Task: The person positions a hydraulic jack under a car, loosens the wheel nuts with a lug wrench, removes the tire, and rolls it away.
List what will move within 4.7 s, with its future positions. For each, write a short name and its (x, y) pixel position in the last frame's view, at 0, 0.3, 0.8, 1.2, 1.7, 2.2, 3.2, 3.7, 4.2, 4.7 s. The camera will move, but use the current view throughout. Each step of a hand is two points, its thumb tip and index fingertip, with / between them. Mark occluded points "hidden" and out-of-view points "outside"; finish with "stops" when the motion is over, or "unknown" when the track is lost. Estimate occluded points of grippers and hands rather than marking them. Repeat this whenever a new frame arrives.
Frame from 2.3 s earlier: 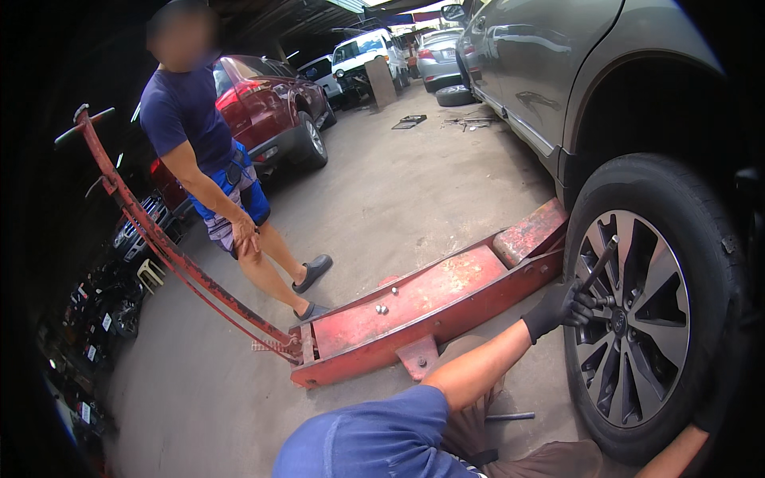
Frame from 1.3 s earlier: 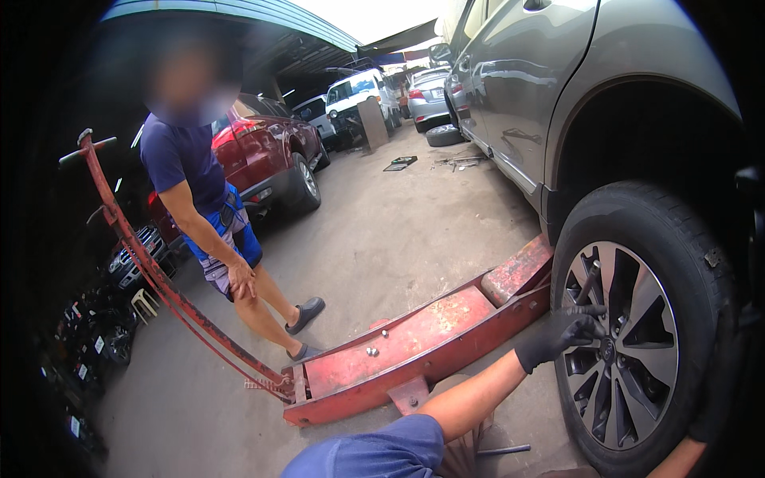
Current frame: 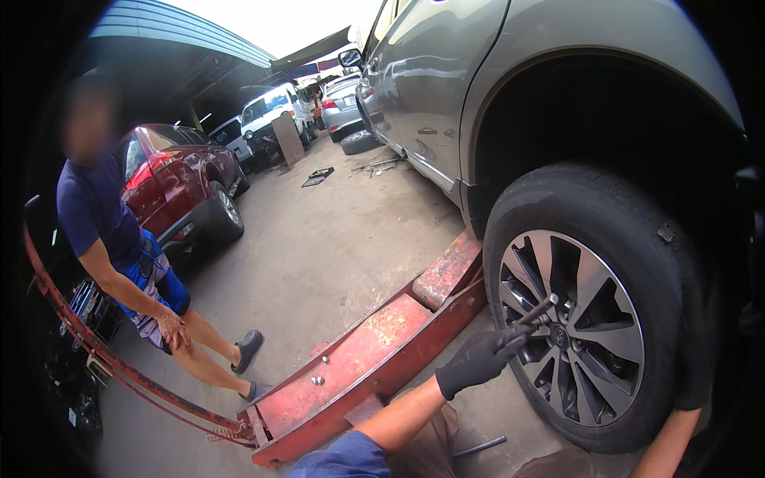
L-shaped metal lug wrench: (521, 323) (493, 310) (525, 367) (496, 315) (502, 348) (507, 322) (507, 332) (493, 327) (533, 360) (555, 372)
left hand: (522, 341)/(528, 329) (483, 290)/(492, 267) (549, 373)/(558, 400) (496, 310)/(521, 289) (515, 358)/(508, 362) (520, 330)/(545, 301) (516, 279)/(535, 279) (486, 306)/(482, 295) (535, 342)/(555, 365) (558, 382)/(562, 350)
right hand: (691, 293)/(698, 261) (698, 302)/(700, 267) (684, 288)/(689, 254) (685, 285)/(684, 255) (690, 273)/(700, 247) (688, 277)/(689, 247) unknown

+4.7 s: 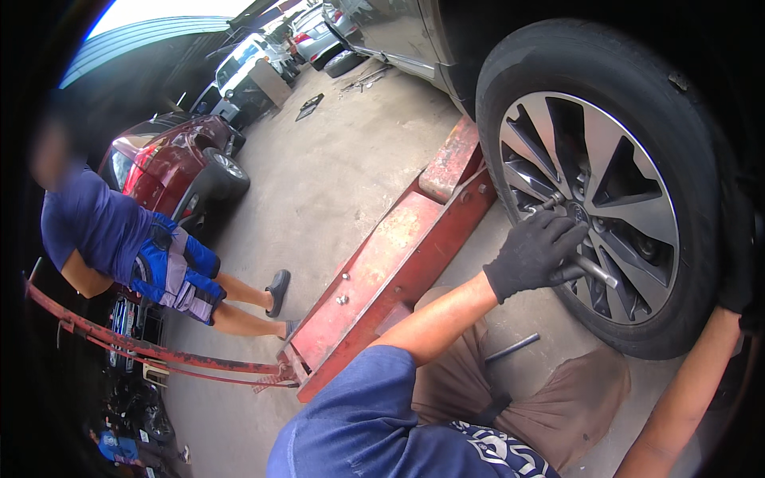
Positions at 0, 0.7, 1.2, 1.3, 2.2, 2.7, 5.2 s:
L-shaped metal lug wrench: (576, 257) (501, 218) (531, 249) (544, 254) (521, 192) (528, 232) (342, 321)
left hand: (582, 269)/(581, 230) (496, 226)/(468, 196) (541, 227)/(548, 255) (539, 215)/(554, 242) (528, 194)/(532, 187) (522, 232)/(506, 215) (374, 316)/(362, 304)
right hand: (718, 153)/(726, 121) (723, 168)/(714, 125) stops

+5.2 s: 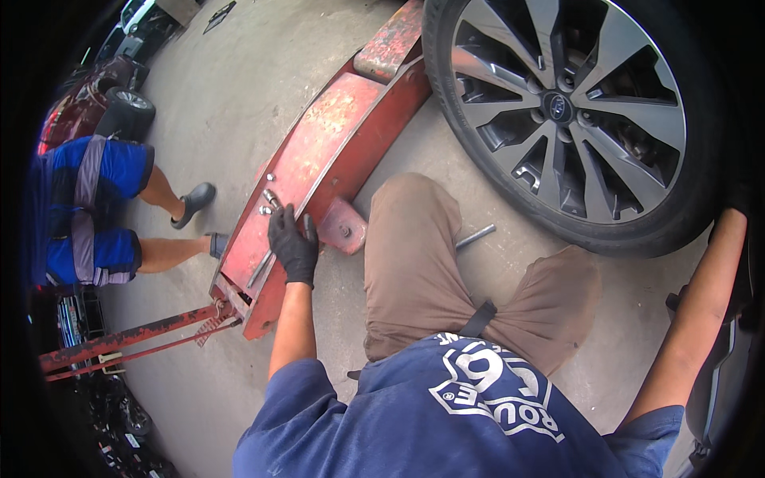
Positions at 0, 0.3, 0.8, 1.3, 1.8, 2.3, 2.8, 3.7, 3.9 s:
straight metal pipe: (470, 239) (470, 239) (407, 249) (364, 255) (346, 287) (344, 280) stops
car tire with silver and black alloy rim: (568, 108) (568, 108) (568, 108) (568, 108) (557, 97) (570, 93) (569, 105) (482, 238) (477, 244)
left hand: (311, 219)/(295, 207) (397, 267)/(393, 262) (412, 259)/(407, 254) (342, 283)/(341, 281) (333, 238)/(341, 244) (484, 10)/(502, 34) (534, 14)/(533, 24) (324, 126)/(372, 115) (298, 138)/(344, 129)

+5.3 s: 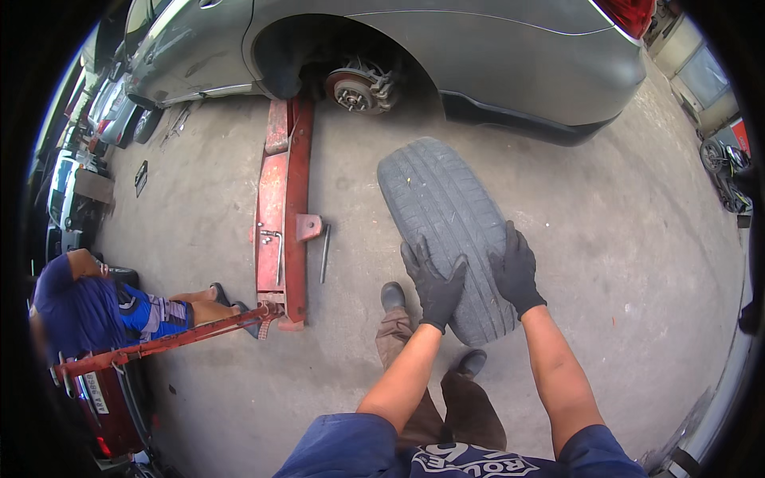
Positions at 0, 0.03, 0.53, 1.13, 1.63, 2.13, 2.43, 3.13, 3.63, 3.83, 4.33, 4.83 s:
car tire with silver and black alloy rim: (449, 233) (452, 233) (448, 198) (457, 186) (445, 179) (454, 183) (451, 181) (445, 175) (427, 158) (447, 173) (455, 198) (432, 240)
left hand: (460, 260)/(416, 236) (466, 260)/(422, 236) (493, 202)/(462, 187) (348, 308)/(338, 314) (340, 236)/(346, 240) (364, 189)/(369, 194) (359, 206)/(362, 213) (354, 242)/(355, 254) (372, 166)/(371, 171) (442, 101)/(435, 101) (458, 139)/(433, 127) (401, 245)/(369, 245)
right hand: (491, 252)/(512, 222) (496, 251)/(516, 220) (516, 165)/(521, 153) (534, 131)/(542, 137) (498, 121)/(512, 117) (507, 124)/(524, 122) (503, 123)/(520, 120) (499, 120)/(514, 114) (502, 117)/(513, 111) (541, 135)/(551, 137) (521, 157)/(532, 145) (457, 215)/(455, 182)

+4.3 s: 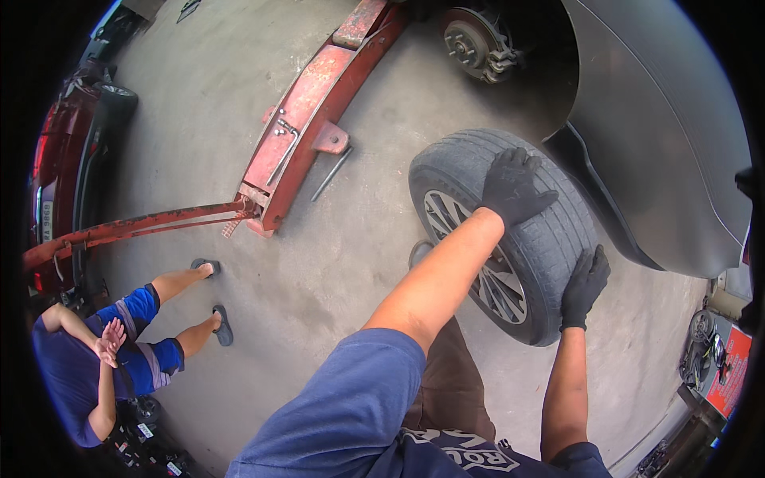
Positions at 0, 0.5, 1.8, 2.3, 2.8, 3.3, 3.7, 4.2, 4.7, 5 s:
car tire with silver and black alloy rim: (504, 237) (460, 271) (238, 325) (201, 296) (156, 269) (148, 229) (136, 200) (127, 160) (140, 120) (138, 87)
left hand: (552, 191)/(536, 157) (426, 253)/(392, 229) (283, 363)/(272, 363) (196, 318)/(186, 326) (177, 302)/(174, 302) (144, 250)/(137, 238) (131, 190)/(133, 181) (129, 184)/(133, 178) (140, 94)/(149, 99) (129, 115)/(134, 119)
right hand: (588, 250)/(601, 244) (501, 268)/(523, 237) (217, 288)/(220, 266) (244, 259)/(248, 244) (146, 232)/(155, 219) (168, 230)/(182, 209) (138, 200)/(145, 182) (128, 132)/(139, 123) (139, 133)/(149, 131) (146, 56)/(155, 53)

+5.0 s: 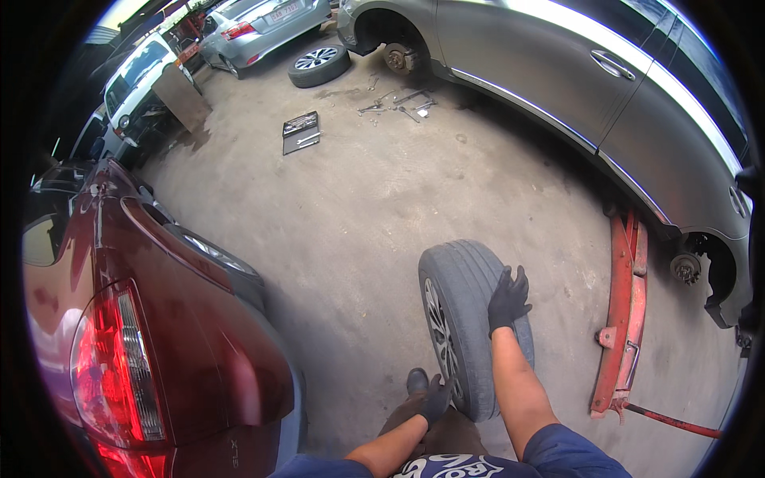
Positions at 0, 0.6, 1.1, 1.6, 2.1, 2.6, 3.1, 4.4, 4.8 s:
car tire with silver and black alloy rim: (473, 327) (417, 200) (373, 135) (359, 100) (347, 69) (334, 67) (321, 67) (370, 54) (379, 60)
left hand: (455, 376)/(448, 377) (390, 176)/(384, 174) (381, 176)/(366, 174) (349, 86)/(343, 94) (337, 92)/(332, 99) (322, 63)/(322, 76) (297, 73)/(299, 80) (386, 46)/(391, 53) (401, 49)/(403, 59)
right hand: (506, 272)/(522, 270) (467, 260)/(482, 255) (390, 116)/(404, 117) (389, 116)/(409, 109) (349, 65)/(364, 62) (345, 72)/(361, 66) (316, 58)/(326, 53) (395, 45)/(402, 47) (411, 50)/(418, 52)

